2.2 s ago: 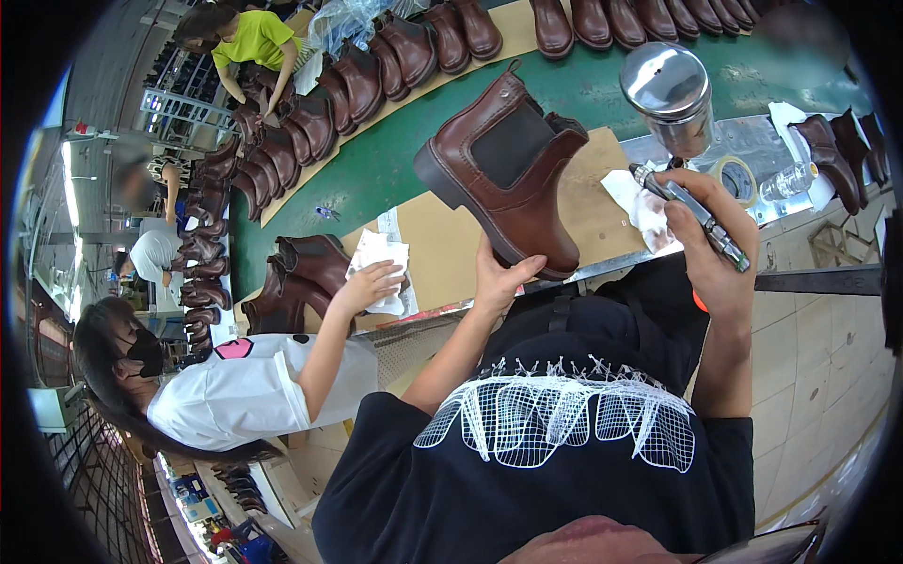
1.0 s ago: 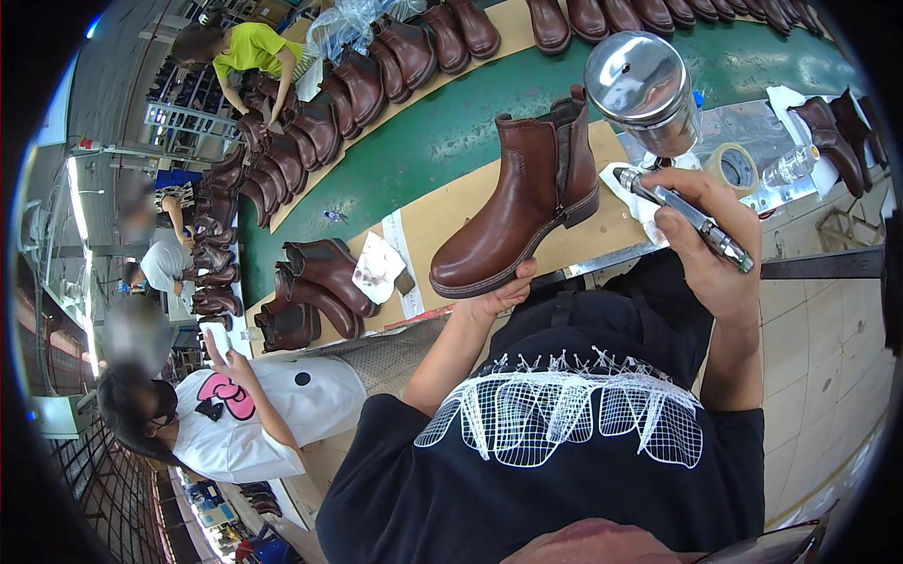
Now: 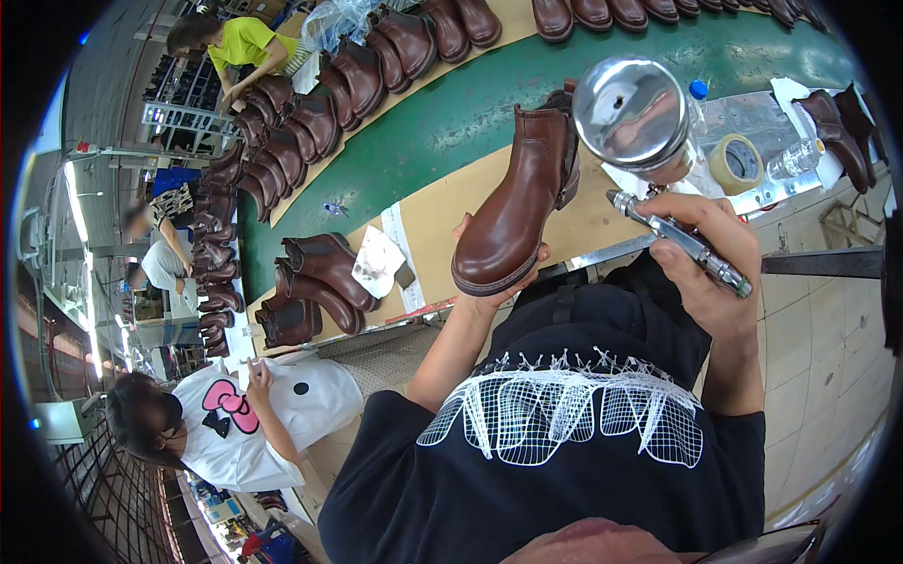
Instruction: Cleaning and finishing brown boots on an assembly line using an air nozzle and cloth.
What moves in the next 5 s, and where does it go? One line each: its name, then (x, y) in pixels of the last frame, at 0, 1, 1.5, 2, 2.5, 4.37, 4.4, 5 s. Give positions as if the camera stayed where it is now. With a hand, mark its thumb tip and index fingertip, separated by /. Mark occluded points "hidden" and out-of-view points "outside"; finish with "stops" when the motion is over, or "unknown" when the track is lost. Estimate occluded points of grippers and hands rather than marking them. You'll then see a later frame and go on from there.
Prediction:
brown leather ankle boot: (519, 197) (516, 180) (528, 178) (518, 168) (514, 167) (519, 2) stops
brown leather ankle boot: (478, 20) (478, 20) (478, 20) (478, 20) (478, 20) outside outside outside
metal spray gun with cup: (655, 190) (677, 185) (676, 170) (669, 173) (654, 182) (630, 135) stops
left hand: (467, 213)/(531, 208) (500, 237)/(522, 211) (513, 244)/(526, 213) (527, 244)/(517, 208) (529, 240)/(515, 206) (486, 23)/(495, 40) (486, 23)/(494, 40) (448, 1)/(456, 7)
right hand: (649, 251)/(654, 213) (668, 246)/(673, 209) (669, 216)/(672, 190) (664, 229)/(669, 197) (647, 237)/(652, 204) (629, 161)/(623, 150) (630, 162)/(624, 150) (633, 169)/(627, 153)

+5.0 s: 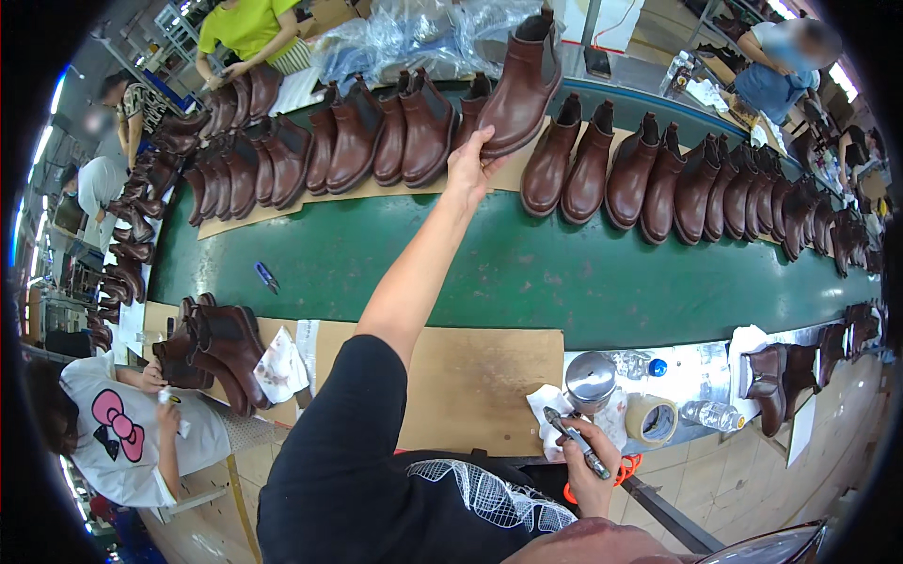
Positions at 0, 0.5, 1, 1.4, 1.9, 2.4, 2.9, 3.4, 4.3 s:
brown leather ankle boot: (519, 90) (478, 389) (439, 475) (438, 439) (449, 446) (458, 417) (477, 386) (470, 406) (470, 406)
brown leather ankle boot: (473, 110) (473, 110) (473, 110) (473, 110) (473, 110) (473, 110) (473, 110) (473, 110) (482, 129)
metal spray gun with cup: (581, 415) (630, 478) (580, 525) (562, 521) (577, 530) (589, 497) (663, 475) (669, 444) (666, 429)
left hand: (487, 132)/(490, 138) (394, 351)/(503, 327) (356, 414)/(458, 394) (367, 403)/(457, 386) (378, 418)/(466, 390) (398, 420)/(467, 390) (444, 425)/(467, 380) (427, 359)/(431, 329) (480, 153)/(477, 166)
right hand: (563, 445)/(566, 427) (596, 513)/(603, 491) (543, 553)/(562, 529) (531, 550)/(549, 529) (530, 560)/(557, 532) (554, 523)/(569, 502) (633, 490)/(642, 476) (646, 463)/(652, 449) (644, 447)/(656, 435)

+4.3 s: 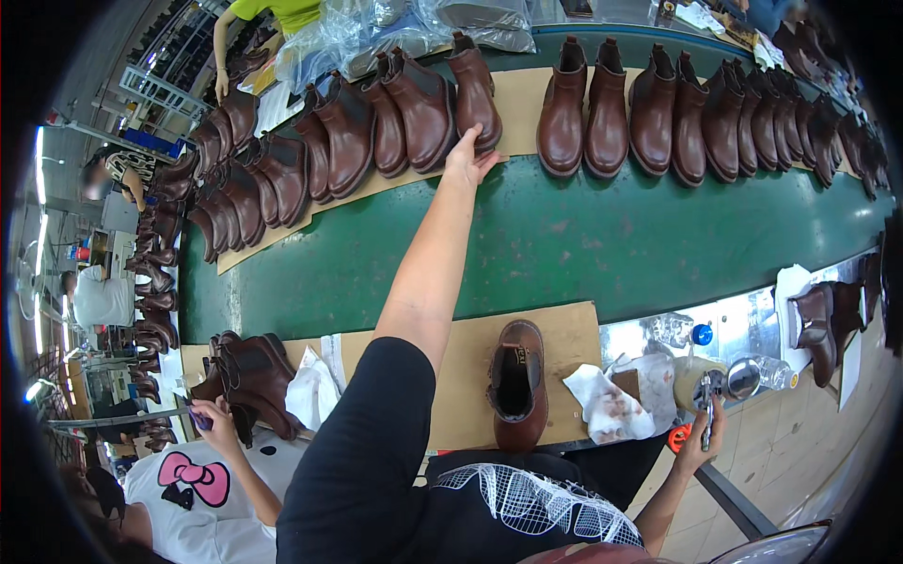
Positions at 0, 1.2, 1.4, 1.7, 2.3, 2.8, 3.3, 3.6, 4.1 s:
brown leather ankle boot: (476, 99) (460, 280) (471, 323) (455, 349) (408, 399) (465, 415) (447, 396) (444, 405) (425, 387)
metal spray gun with cup: (724, 391) outside hidden hidden (740, 469) (729, 422) (731, 404) (736, 401) (733, 397)
left hand: (479, 123)/(481, 138) (451, 315)/(476, 285) (452, 347)/(477, 311) (449, 371)/(475, 336) (392, 422)/(430, 372) (460, 424)/(459, 409) (443, 406)/(441, 415) (452, 435)/(428, 442) (495, 479)/(479, 459)
right hand: (703, 413)/(713, 398) (678, 560)/(695, 526) outside/(657, 557) outside (723, 443)/(731, 421) (713, 409)/(723, 397) (713, 395)/(717, 384) stops

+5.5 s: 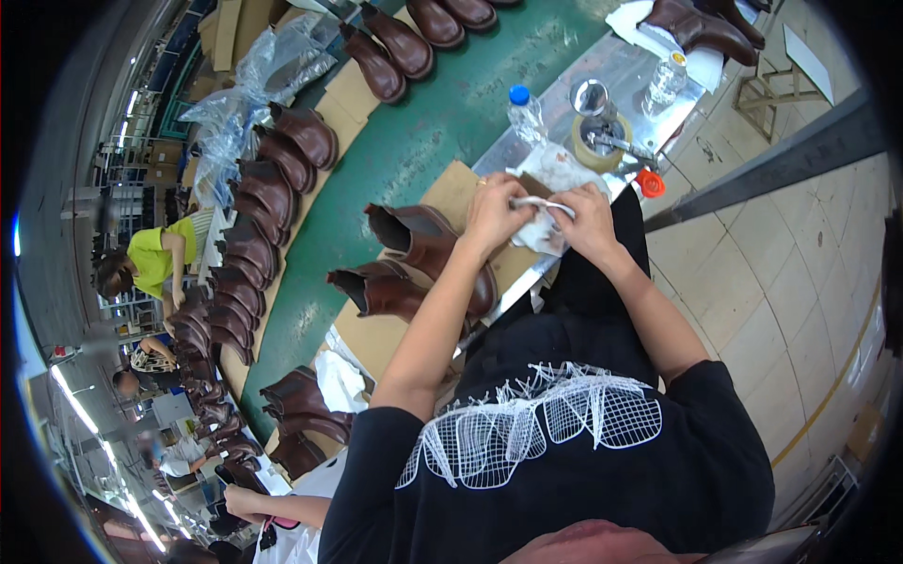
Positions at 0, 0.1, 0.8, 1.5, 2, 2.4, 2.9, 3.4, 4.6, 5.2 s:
brown leather ankle boot: (427, 248) (427, 248) (427, 248) (427, 248) (427, 248) (427, 248) (427, 248) (427, 248) (496, 280) (471, 297)
stained white cloth: (542, 220) (539, 213) (493, 202) (490, 200) (492, 217) (509, 252) (514, 274) (441, 275) (538, 238) (511, 281)
clear plastic bottle with blue cap: (526, 117) (526, 117) (508, 145) (525, 127) (538, 120) (527, 129) stops
left hand: (529, 206)/(522, 183) (522, 202)/(519, 188) (466, 187)/(477, 182) (463, 182)/(474, 176) (461, 202)/(476, 196) (483, 240)/(495, 234) (511, 278)/(489, 244) (445, 303)/(436, 289) (404, 193)/(451, 210) (427, 246)/(444, 245)
right hand: (552, 210)/(556, 192) (546, 191)/(544, 186) (532, 151)/(503, 120) (531, 138)/(519, 109) (527, 138)/(561, 97) (531, 197)/(534, 167) (514, 270)/(514, 250) (449, 275)/(412, 243) (514, 198)/(510, 186) (497, 247)/(495, 237)

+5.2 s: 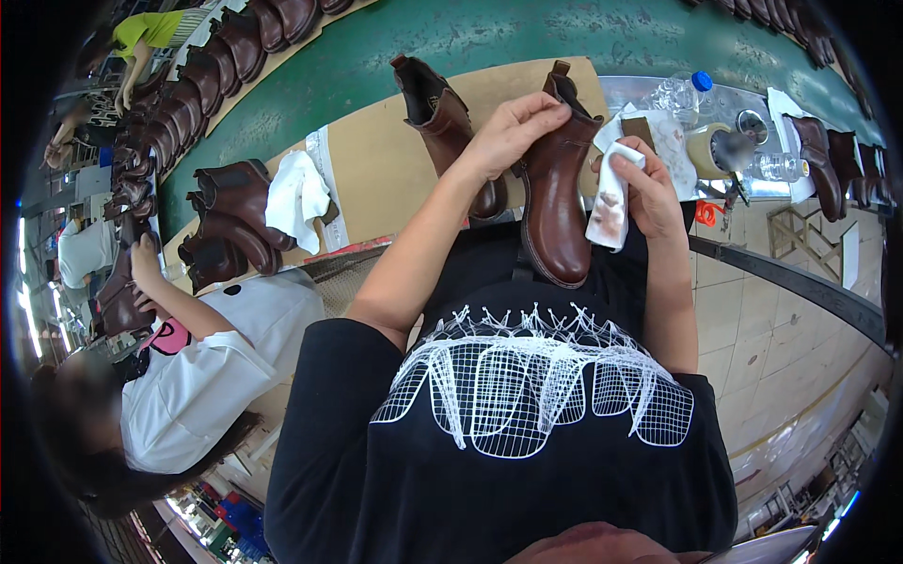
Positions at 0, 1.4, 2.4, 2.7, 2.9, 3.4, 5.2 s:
brown leather ankle boot: (559, 183) (583, 191) (580, 191) (579, 190) (576, 191) (580, 191) (558, 172)
stained white cloth: (612, 197) (627, 213) (637, 194) (660, 191) (629, 202) (643, 195) (657, 183)
left hand: (559, 104)/(567, 117) (630, 127)/(617, 147) (621, 113)/(603, 147) (615, 115)/(611, 140) (615, 118)/(611, 139) (617, 116)/(617, 136) (553, 62)/(560, 77)
right hand: (616, 159)/(613, 149) (625, 194)/(635, 183) (633, 166)/(645, 160) (661, 161)/(671, 160) (629, 174)/(639, 167) (638, 165)/(650, 160) (667, 158)/(675, 152)

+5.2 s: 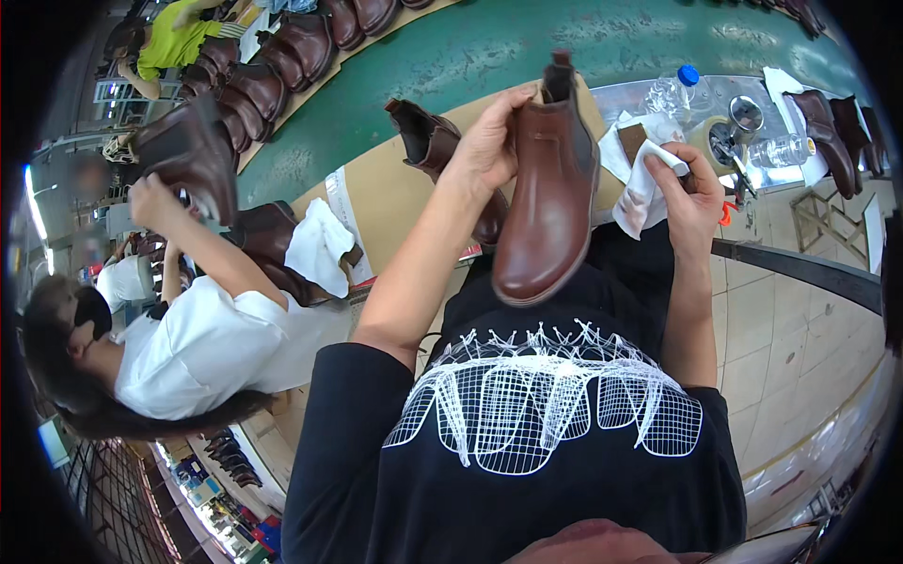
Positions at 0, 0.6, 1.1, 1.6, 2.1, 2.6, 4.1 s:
brown leather ankle boot: (547, 190) (541, 253) stops
stained white cloth: (645, 188) (610, 222) (594, 230) (588, 240) (608, 232) (614, 224) (598, 220)
left hand: (523, 84)/(533, 97) (543, 150)/(569, 162) (553, 158)/(571, 172) (563, 162)/(576, 168) (563, 162)/(575, 170) (561, 159)/(576, 166) (555, 156)/(571, 171)
right hand: (651, 160)/(658, 152) (602, 196)/(608, 186) (597, 222)/(593, 210) (596, 232)/(598, 222) (605, 214)/(616, 207) (611, 206)/(622, 196) (599, 209)/(603, 199)

